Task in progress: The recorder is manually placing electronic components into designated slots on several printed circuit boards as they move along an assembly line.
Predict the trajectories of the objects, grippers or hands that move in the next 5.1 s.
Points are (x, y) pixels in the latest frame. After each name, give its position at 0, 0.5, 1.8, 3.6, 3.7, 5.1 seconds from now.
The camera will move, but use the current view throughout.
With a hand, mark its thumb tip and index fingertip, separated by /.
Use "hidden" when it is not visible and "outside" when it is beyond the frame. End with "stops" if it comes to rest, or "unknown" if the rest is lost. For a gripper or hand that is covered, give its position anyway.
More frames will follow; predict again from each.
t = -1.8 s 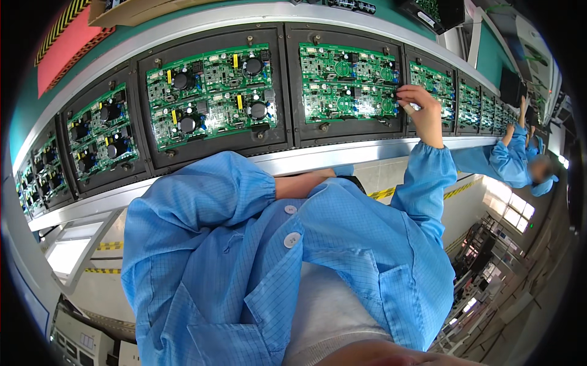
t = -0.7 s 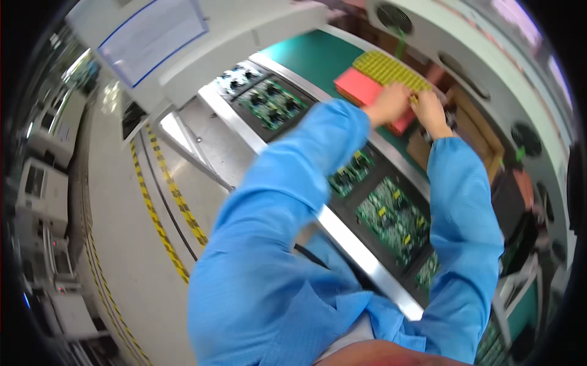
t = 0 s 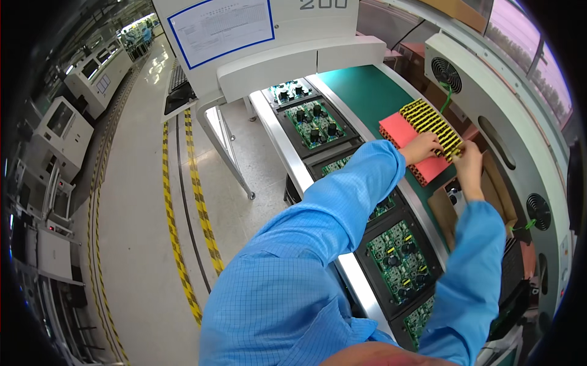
yellow rectangular component: hidden (453, 336) (426, 345) stops
yellow rectangular component: hidden (470, 190) (431, 305) stops
left hand: (437, 157)/(442, 151) (466, 201)/(475, 194) (427, 304)/(434, 304) (408, 317)/(414, 318) (408, 317)/(414, 318) (452, 185)/(466, 184)
right hand: (455, 154)/(461, 146) (448, 337)/(457, 330) (422, 348)/(432, 341) stops

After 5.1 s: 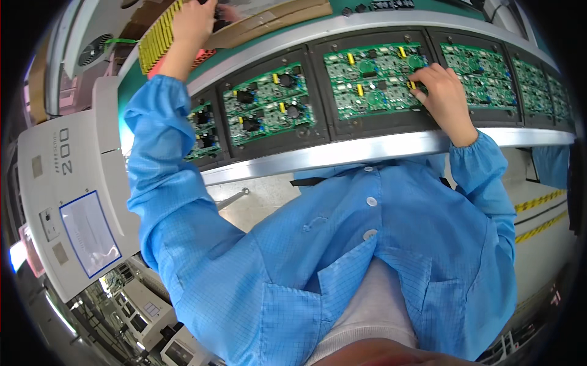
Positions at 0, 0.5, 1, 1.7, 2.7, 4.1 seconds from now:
black cylindrical capacitor: hidden hidden hidden (384, 41) (418, 59) hidden
black cylindrical capacitor: hidden hidden hidden (372, 58) (362, 63) (365, 62)
left hand: (211, 19)/(211, 2) (208, 3)/(207, 7) outside (367, 37)/(373, 39) (365, 76)/(368, 57) (356, 74)/(361, 54)
right hand: (416, 90)/(415, 79) (416, 90)/(416, 78) (416, 89)/(415, 76) (393, 54)/(378, 32) (421, 66)/(415, 51) (405, 48)/(404, 31)

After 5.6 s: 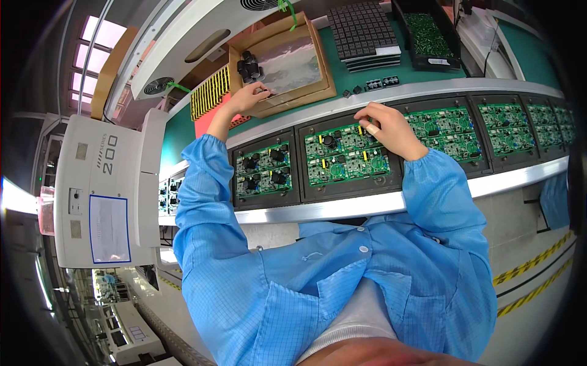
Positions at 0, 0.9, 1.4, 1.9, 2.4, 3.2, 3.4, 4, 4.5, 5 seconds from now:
black cylindrical capacitor: hidden hidden (354, 115) (372, 112) (365, 150) (373, 161) (373, 160) (377, 158) (379, 157) (369, 160)
black cylindrical capacitor: hidden hidden (336, 142) (339, 143) (328, 157) (329, 166) (327, 167) (333, 166) (336, 166) (326, 170)
left hand: (269, 95)/(266, 93) (267, 93)/(264, 92) (343, 104)/(351, 125) (332, 133)/(342, 136) (324, 153)/(337, 155) (329, 175)/(334, 160) (326, 172)/(334, 159) (332, 166)/(337, 160) (334, 167)/(342, 157) (405, 70)/(407, 64)
right hand: (362, 122)/(359, 117) (367, 123)/(364, 117) (355, 131)/(348, 105) (372, 119)/(364, 97) (369, 151)/(362, 141) (371, 169)/(371, 154) (373, 168)/(372, 154) (380, 162)/(377, 148) (380, 161)/(379, 145) (448, 45)/(446, 40)

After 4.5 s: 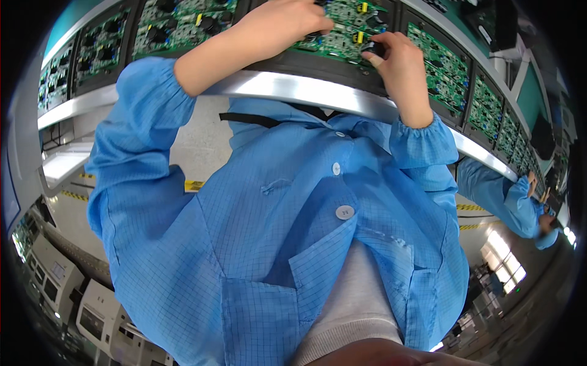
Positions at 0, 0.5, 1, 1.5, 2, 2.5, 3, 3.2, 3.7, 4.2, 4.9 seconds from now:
black cylindrical capacitor: (314, 33) (296, 32) (296, 32) (296, 32) (296, 32) (296, 32) hidden hidden hidden hidden hidden
left hand: (309, 34)/(325, 26) (464, 8)/(467, 6) (487, 14)/(482, 10) (487, 18)/(483, 16) (501, 47)/(500, 42) (427, 46)/(432, 44) (412, 64)/(417, 63) (414, 65)/(418, 63) (408, 61)/(416, 64) (402, 63)/(411, 68) (399, 62)/(408, 67)
right hand: (365, 53)/(375, 37) (493, 25)/(492, 21) (481, 14)/(480, 12) (505, 49)/(504, 46) (448, 97)/(452, 93) (447, 94)/(451, 89) (447, 95)/(452, 90) (447, 96)/(452, 89) (446, 92)/(451, 86) (445, 91)/(449, 89) (455, 97)/(459, 96)

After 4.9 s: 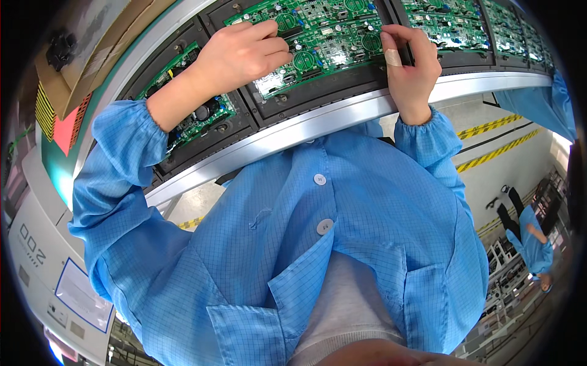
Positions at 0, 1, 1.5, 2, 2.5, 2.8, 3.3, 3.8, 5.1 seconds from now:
black square component: hidden hidden hidden hidden outside outside (281, 4) hidden hidden
left hand: (269, 60)/(286, 54) (265, 63)/(277, 57) outside unknown
right hand: (382, 34)/(385, 29) (362, 36)/(366, 32) outside unknown

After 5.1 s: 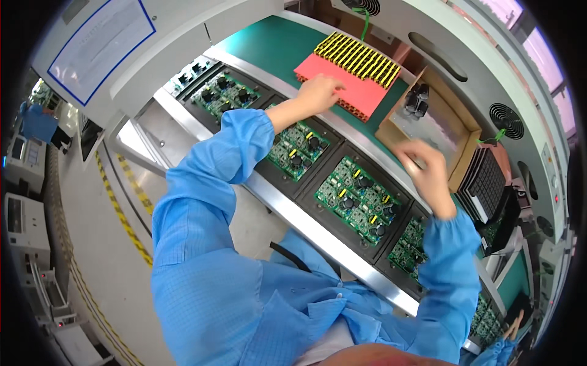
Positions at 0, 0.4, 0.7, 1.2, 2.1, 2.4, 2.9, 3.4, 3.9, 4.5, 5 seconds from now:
yellow rectangular component: hidden hidden hidden (456, 227) (438, 247) stops
yellow rectangular component: hidden hidden hidden (459, 231) (440, 251) (443, 251) (427, 267) stops
yellow rectangular component: hidden hidden hidden hidden (416, 223) (420, 225) (416, 233) (412, 240) (407, 248) (405, 246) (411, 250)
left hand: (339, 96)/(343, 91) (361, 71)/(361, 67) (359, 79)/(362, 71) (366, 65)/(370, 58) (411, 225)/(418, 221) (417, 228)/(422, 224) (415, 228)/(418, 224) (416, 229)/(420, 225) (399, 247)/(407, 246) (396, 243)/(404, 243) (381, 73)/(383, 66)
right hand: (404, 160)/(403, 154) (365, 76)/(365, 71) (371, 71)/(376, 64) (455, 239)/(462, 230) (436, 248)/(441, 241) (440, 253)/(443, 247) (424, 271)/(431, 262) (436, 265)/(440, 260) (452, 276)/(453, 274) (448, 269)/(451, 267) (470, 256)/(473, 248)

